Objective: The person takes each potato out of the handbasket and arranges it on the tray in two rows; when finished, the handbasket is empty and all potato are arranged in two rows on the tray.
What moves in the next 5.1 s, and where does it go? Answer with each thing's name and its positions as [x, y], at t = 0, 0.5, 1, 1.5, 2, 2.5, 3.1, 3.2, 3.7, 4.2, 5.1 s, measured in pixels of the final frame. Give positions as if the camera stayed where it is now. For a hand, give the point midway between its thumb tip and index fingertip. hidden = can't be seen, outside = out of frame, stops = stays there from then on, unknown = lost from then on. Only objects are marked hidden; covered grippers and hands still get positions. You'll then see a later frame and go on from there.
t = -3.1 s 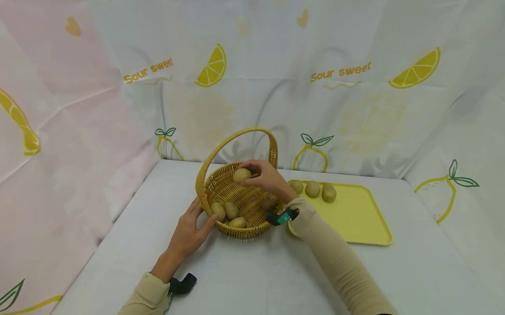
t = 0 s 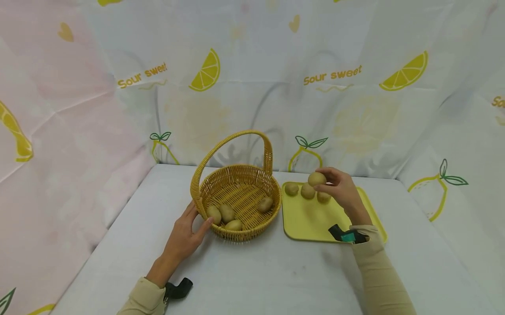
brown potato: [316, 179] [329, 178] [335, 181] [340, 187] [338, 191] stops
right hand: [310, 179] [324, 178] [330, 180] [336, 187] [335, 191] [336, 191] [336, 184] [331, 180] [285, 179] [257, 193] [244, 205]

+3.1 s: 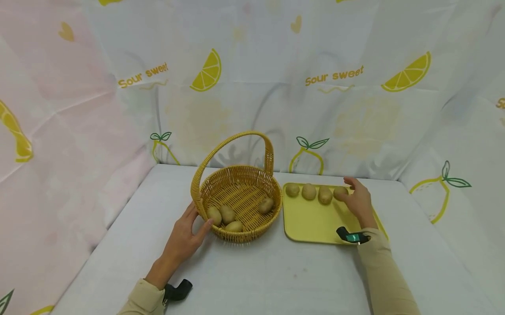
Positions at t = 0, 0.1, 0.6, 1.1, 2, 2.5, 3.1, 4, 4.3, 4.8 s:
brown potato: [265, 206] [265, 206] [265, 206] [265, 206] [255, 204] [251, 210] [251, 201] [258, 194] [264, 193] [275, 195]
right hand: [337, 186] [333, 182] [286, 180] [258, 194] [245, 206] [245, 211] [246, 202] [252, 198] [258, 195] [270, 196]

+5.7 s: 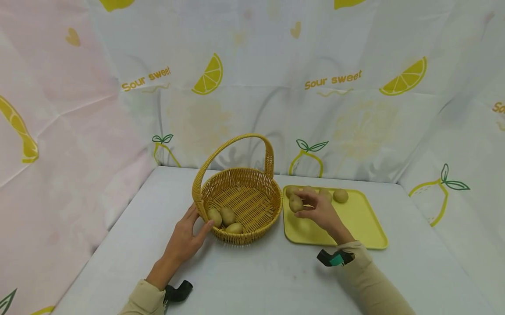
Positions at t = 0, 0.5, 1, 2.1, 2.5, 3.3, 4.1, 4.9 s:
yellow wicker handbasket: [240, 206] [240, 206] [240, 206] [240, 205] [239, 205] [236, 205] [228, 202] [228, 201]
right hand: [291, 204] [292, 210] [290, 211] [290, 210] [291, 202] [276, 208] [260, 203] [219, 188]

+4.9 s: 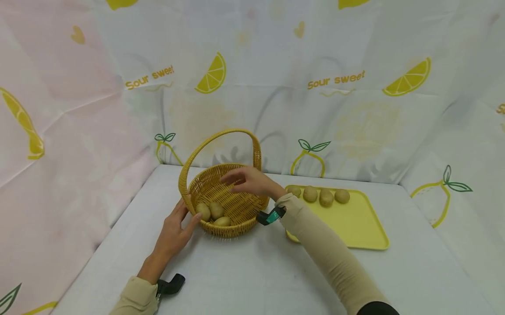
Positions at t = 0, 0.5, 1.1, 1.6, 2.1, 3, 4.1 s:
brown potato: [216, 210] [216, 210] [216, 210] [216, 207] [216, 203] [227, 189] [268, 184]
right hand: [220, 187] [209, 196] [210, 209] [209, 206] [209, 204] [219, 192] [261, 183]

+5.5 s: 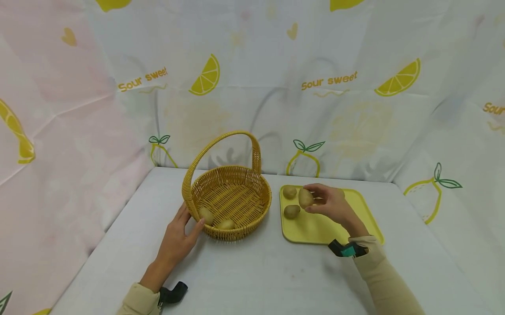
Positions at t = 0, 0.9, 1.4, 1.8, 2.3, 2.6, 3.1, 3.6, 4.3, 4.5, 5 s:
brown potato: [305, 199] [309, 212] [310, 212] [309, 212] [318, 212] stops
yellow plastic tray: [330, 215] [330, 215] [330, 215] [330, 215] [330, 215] [330, 215] [330, 215] [331, 216] [342, 218] stops
right hand: [301, 200] [305, 212] [305, 211] [305, 209] [328, 201] [356, 201] [366, 211] [368, 211] [378, 212] [379, 210] [331, 182]

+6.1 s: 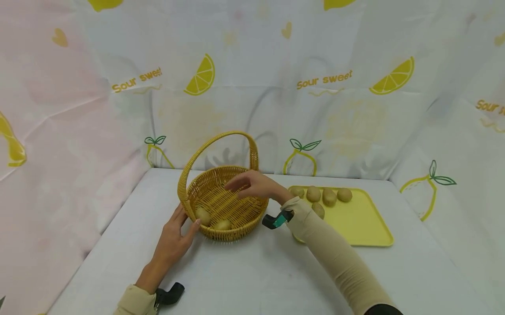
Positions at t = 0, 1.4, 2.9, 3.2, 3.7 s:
brown potato: [202, 216] [204, 217] [223, 186] [232, 183] [244, 183]
right hand: [225, 193] [196, 220] [214, 189] [223, 186] [236, 186]

